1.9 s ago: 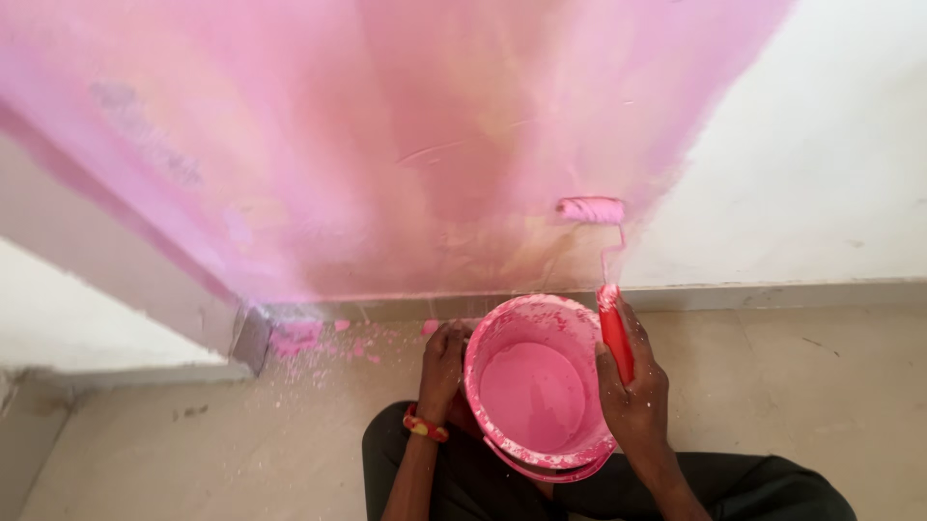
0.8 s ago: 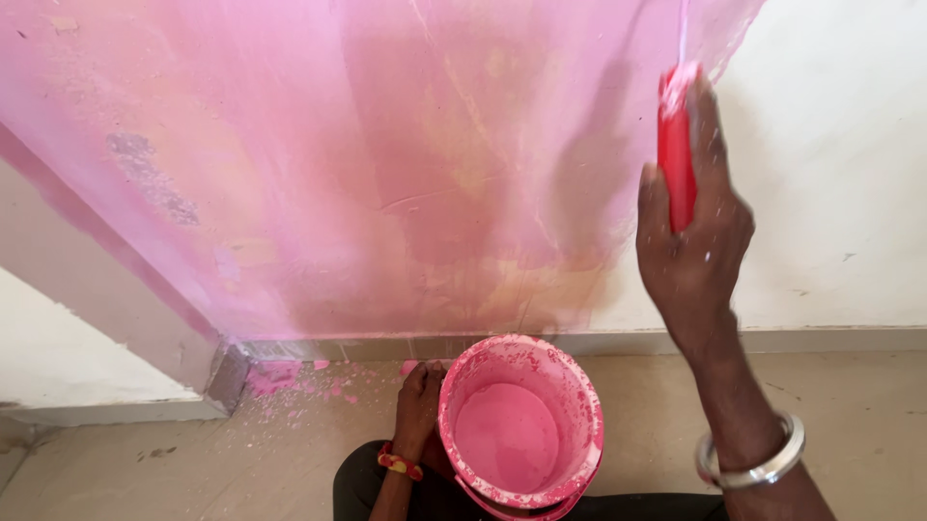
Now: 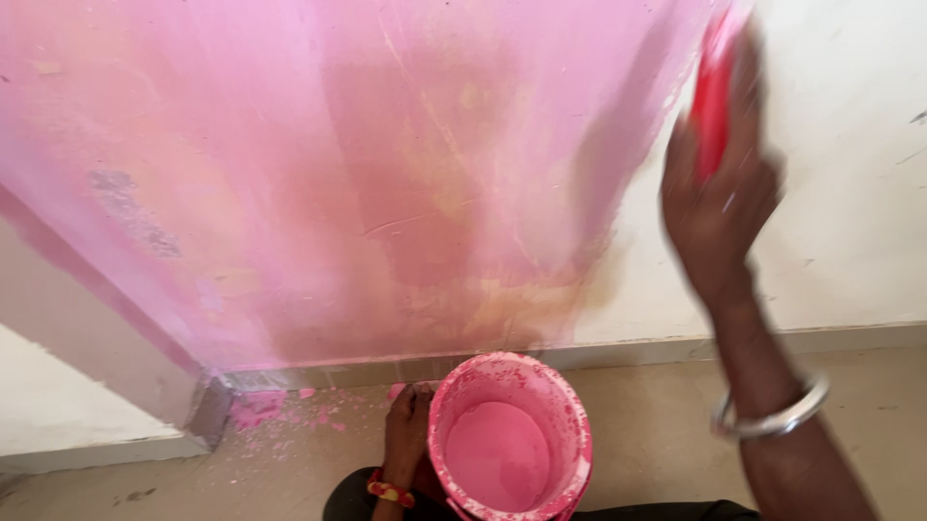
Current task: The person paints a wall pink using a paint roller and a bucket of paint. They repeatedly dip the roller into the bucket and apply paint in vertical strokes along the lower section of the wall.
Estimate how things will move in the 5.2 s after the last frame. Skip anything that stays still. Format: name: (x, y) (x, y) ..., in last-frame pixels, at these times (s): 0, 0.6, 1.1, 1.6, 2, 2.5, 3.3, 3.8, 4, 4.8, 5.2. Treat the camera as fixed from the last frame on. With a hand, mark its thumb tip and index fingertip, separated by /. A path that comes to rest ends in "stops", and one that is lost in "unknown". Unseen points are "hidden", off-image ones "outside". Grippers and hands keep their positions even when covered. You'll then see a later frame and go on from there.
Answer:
small paint roller with red handle: (724, 32) (616, 244) (751, 37) (640, 242) (756, 6) (644, 221) (601, 240) outside (623, 28) outside (535, 240)
left hand: (423, 387)/(432, 393) (427, 390)/(435, 395) (430, 391)/(440, 396) (429, 392)/(438, 396) (429, 389)/(438, 397) (429, 384)/(435, 390) (430, 381)/(445, 393) (430, 377)/(447, 388) (429, 378)/(447, 388) (402, 376)/(420, 379) (474, 320)/(481, 310)
right hand: (684, 131)/(746, 67) (601, 295)/(637, 248) (714, 120)/(774, 67) (622, 296)/(663, 252) (712, 115)/(782, 56) (630, 279)/(662, 235) (587, 293)/(622, 243) outside (597, 122)/(643, 50) (589, 48)/outside (516, 294)/(558, 243)

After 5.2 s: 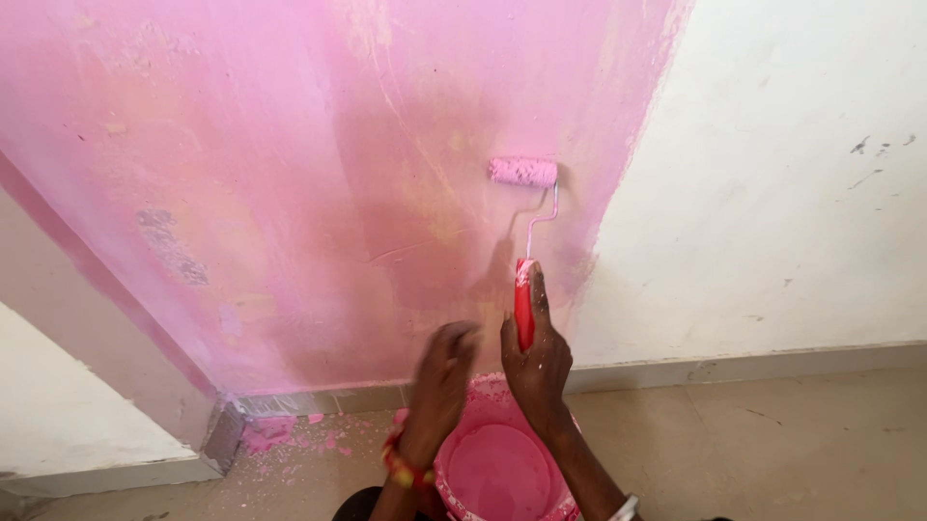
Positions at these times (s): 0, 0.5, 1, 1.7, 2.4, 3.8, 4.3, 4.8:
small paint roller with red handle: (524, 266) (517, 262) outside (591, 155) (567, 261) (547, 237) (524, 304) (520, 213)
left hand: (470, 340)/(477, 332) (516, 288)/(528, 297) outside/(601, 37) (594, 184)/(599, 207) (571, 285)/(580, 287) (552, 260)/(564, 268) (526, 322)/(539, 333) (519, 239)/(537, 255)
right hand: (509, 317)/(545, 268) (521, 375)/(549, 301) (599, 425)/(614, 393) (584, 424)/(589, 398) (585, 437)/(586, 416) (585, 452)/(583, 434) stops

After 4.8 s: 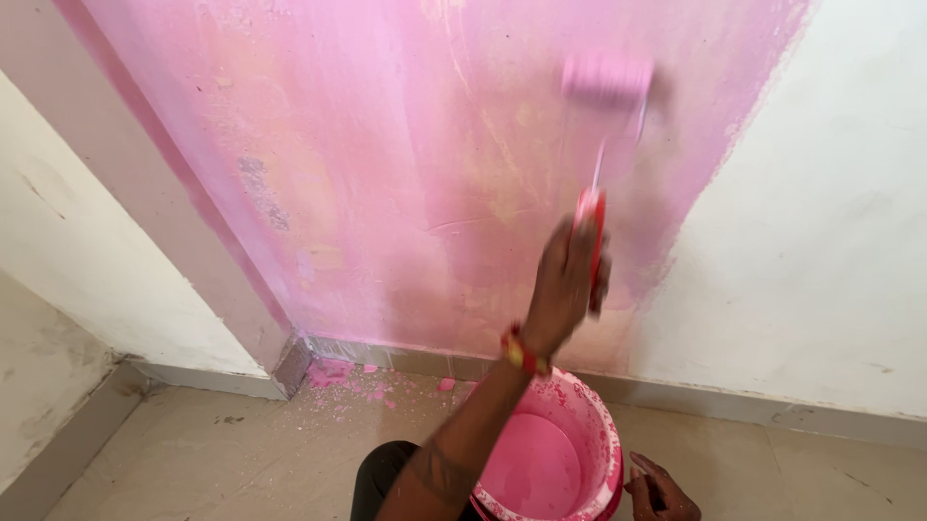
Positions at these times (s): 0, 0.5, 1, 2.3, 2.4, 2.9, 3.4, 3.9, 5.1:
small paint roller with red handle: (591, 198) (548, 284) (541, 230) (545, 142) (539, 203) (542, 307) (557, 226) (543, 314) (534, 246)
left hand: (585, 226)/(603, 246) (546, 303)/(563, 318) (538, 250)/(557, 269) (540, 166)/(559, 186) (535, 229)/(553, 238) (544, 319)/(557, 335) (551, 250)/(568, 250) (543, 328)/(556, 350) (528, 262)/(545, 286)

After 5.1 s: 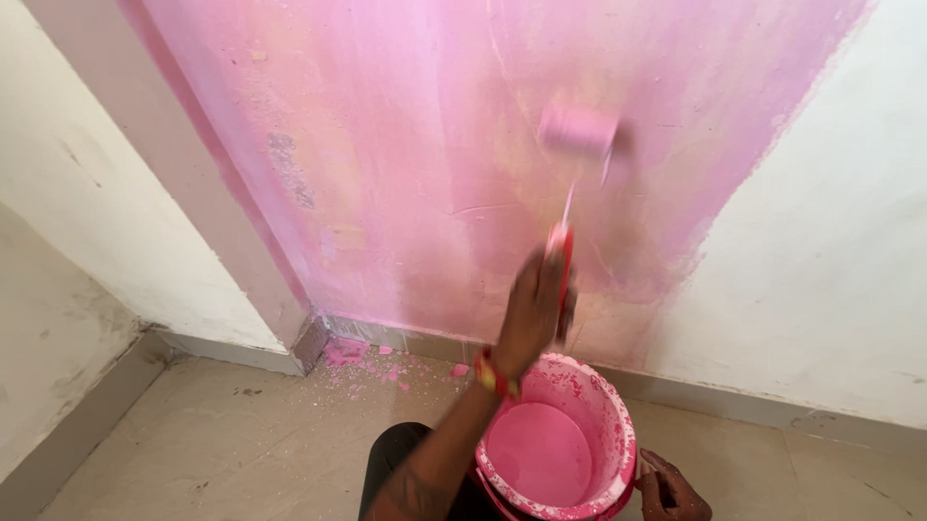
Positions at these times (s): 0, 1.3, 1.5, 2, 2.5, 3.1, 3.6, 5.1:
small paint roller with red handle: (561, 233) (521, 101) (516, 178) (486, 236) (461, 92) (471, 261) (501, 93) (494, 327)
left hand: (554, 249)/(569, 274) (510, 125)/(523, 164) (505, 201)/(523, 228) (481, 254)/(501, 279) (456, 120)/(481, 152) (467, 272)/(482, 301) (493, 119)/(514, 157) (493, 334)/(505, 360)
right hand: (642, 456)/(643, 440) (643, 435)/(634, 416) (643, 436)/(636, 419) (637, 434)/(630, 419) (634, 432)/(621, 415) (637, 435)/(627, 417) (642, 444)/(633, 426) (633, 446)/(626, 423)

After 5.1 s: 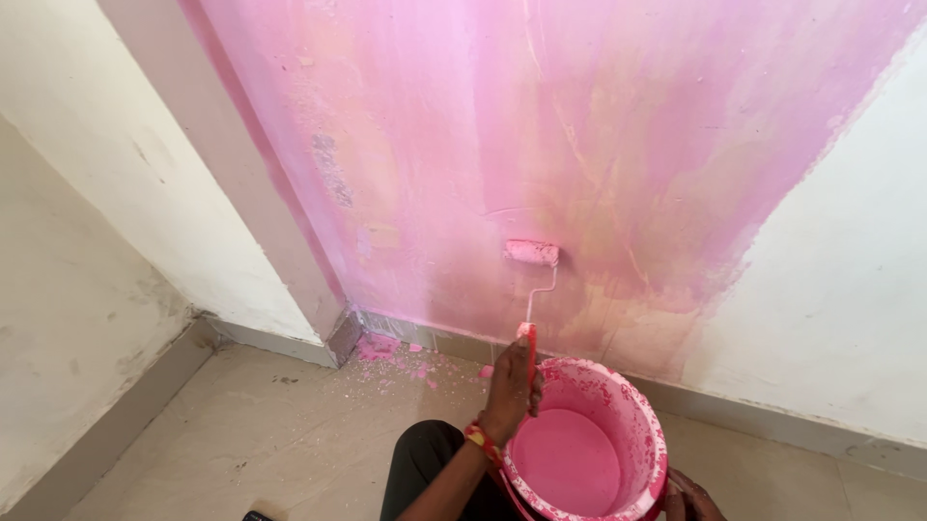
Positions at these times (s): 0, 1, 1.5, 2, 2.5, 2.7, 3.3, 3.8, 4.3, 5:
small paint roller with red handle: (527, 329) (547, 263) (574, 239) (596, 274) (604, 327) (617, 303) (622, 300) (695, 305) (717, 288) (685, 277)
left hand: (527, 336)/(538, 362) (540, 280)/(554, 312) (568, 250)/(582, 282) (590, 290)/(606, 323) (601, 335)/(615, 373) (611, 310)/(622, 346) (611, 308)/(632, 322) (564, 331)/(569, 324) (516, 373)/(513, 382) (528, 420)/(523, 422)
right hand: (670, 459)/(663, 435) (663, 478)/(661, 461) (665, 482)/(664, 466) (666, 486)/(666, 468) (670, 497)/(671, 478) (693, 491)/(691, 467) (597, 376)/(606, 349) (676, 366)/(718, 328) (689, 348)/(738, 313) (667, 335)/(708, 291)

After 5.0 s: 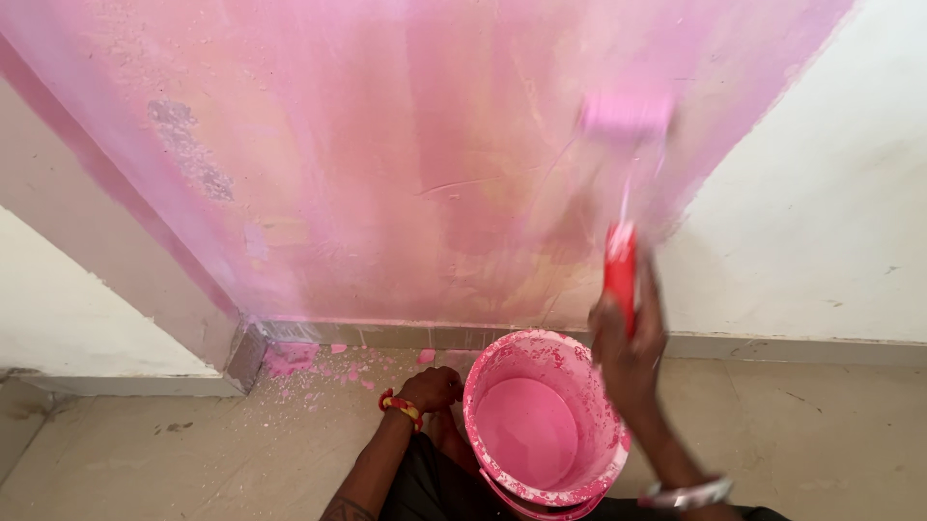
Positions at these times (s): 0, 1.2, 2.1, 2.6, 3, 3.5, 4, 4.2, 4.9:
small paint roller with red handle: (621, 234) (558, 318) (582, 328) (618, 299) (586, 342) (582, 341) (568, 357) (579, 342) (564, 343)
left hand: (463, 393)/(458, 395) (460, 389)/(443, 392) (443, 391)/(432, 394) (448, 391)/(435, 391) (448, 392)/(434, 391) (450, 394)/(434, 392) (453, 394)/(436, 391) stops
right hand: (613, 294)/(642, 245) (543, 361)/(556, 331) (598, 372)/(577, 385) (631, 348)/(630, 322) (595, 386)/(581, 373) (587, 383)/(583, 360) (574, 386)/(567, 371) (586, 381)/(582, 356) (571, 385)/(569, 359)

